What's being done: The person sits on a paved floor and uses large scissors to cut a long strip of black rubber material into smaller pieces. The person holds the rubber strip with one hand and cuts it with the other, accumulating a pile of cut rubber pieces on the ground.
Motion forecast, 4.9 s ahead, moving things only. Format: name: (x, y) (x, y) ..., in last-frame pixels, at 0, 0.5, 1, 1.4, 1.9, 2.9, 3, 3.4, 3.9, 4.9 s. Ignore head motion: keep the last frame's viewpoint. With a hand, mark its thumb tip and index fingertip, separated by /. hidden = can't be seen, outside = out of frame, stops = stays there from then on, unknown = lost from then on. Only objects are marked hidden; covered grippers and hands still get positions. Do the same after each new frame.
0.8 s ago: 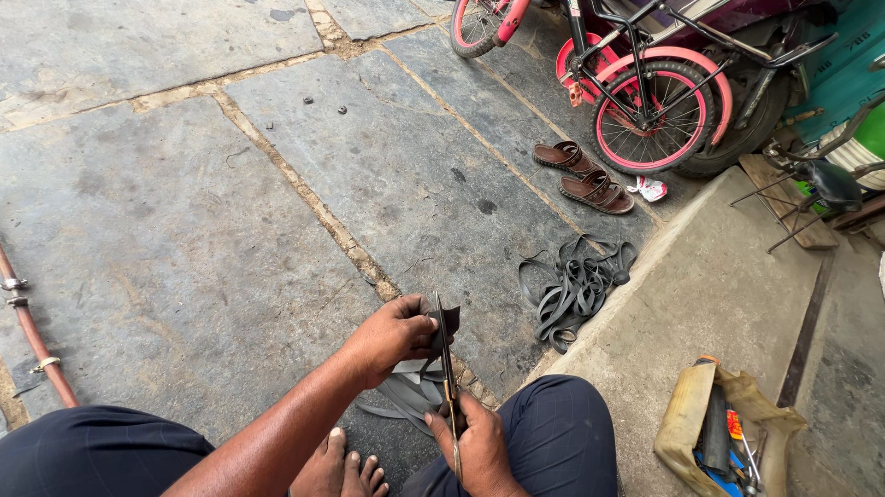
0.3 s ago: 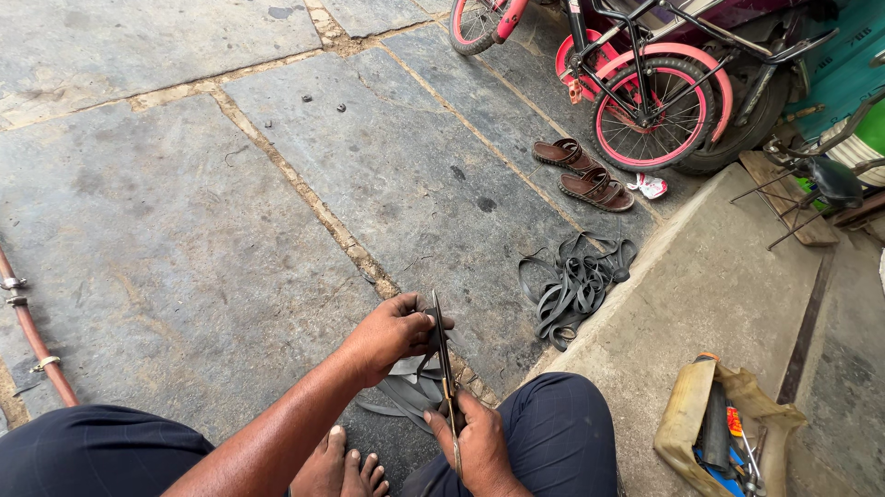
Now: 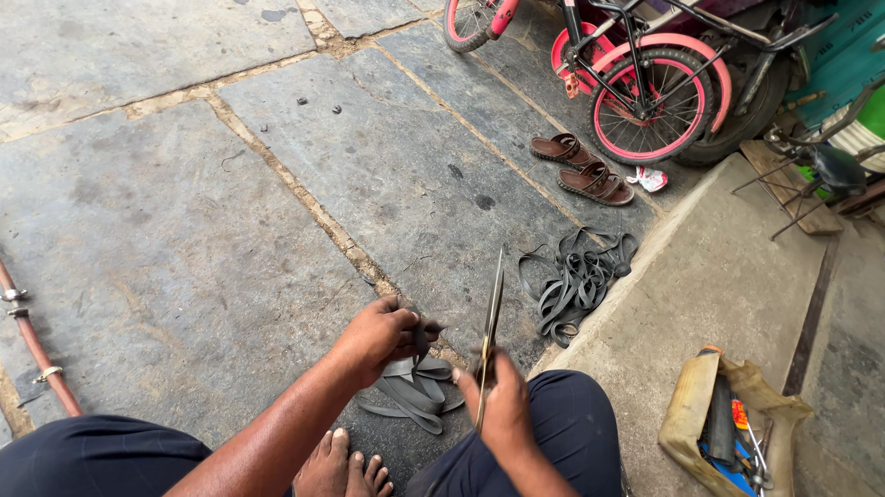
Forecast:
large metal scissors with brass handles: (488, 342) (494, 287) (595, 253) (547, 246) (494, 254) (492, 259) (493, 259) (494, 261) (489, 253) (457, 366)
long black rubber strip: (412, 387) (427, 376) (440, 340) (401, 360) (455, 331) (411, 327) (415, 326) (415, 315) (413, 314) (440, 327)
left hand: (413, 316)/(420, 311) (411, 303)/(415, 304) (434, 173)/(438, 153) (431, 413)/(429, 411) (446, 283)/(432, 282) (413, 377)/(408, 374) (418, 369)/(407, 368) (400, 315)/(390, 316) (414, 326)/(409, 325) (434, 285)/(436, 266)
right hand: (456, 374)/(472, 356) (477, 319)/(481, 310) (567, 268)/(583, 262) (529, 269)/(542, 268) (491, 284)/(504, 266) (486, 287)/(502, 283) (487, 286)/(503, 284) (487, 288)/(502, 286) (476, 278)/(497, 272) (440, 406)/(452, 386)

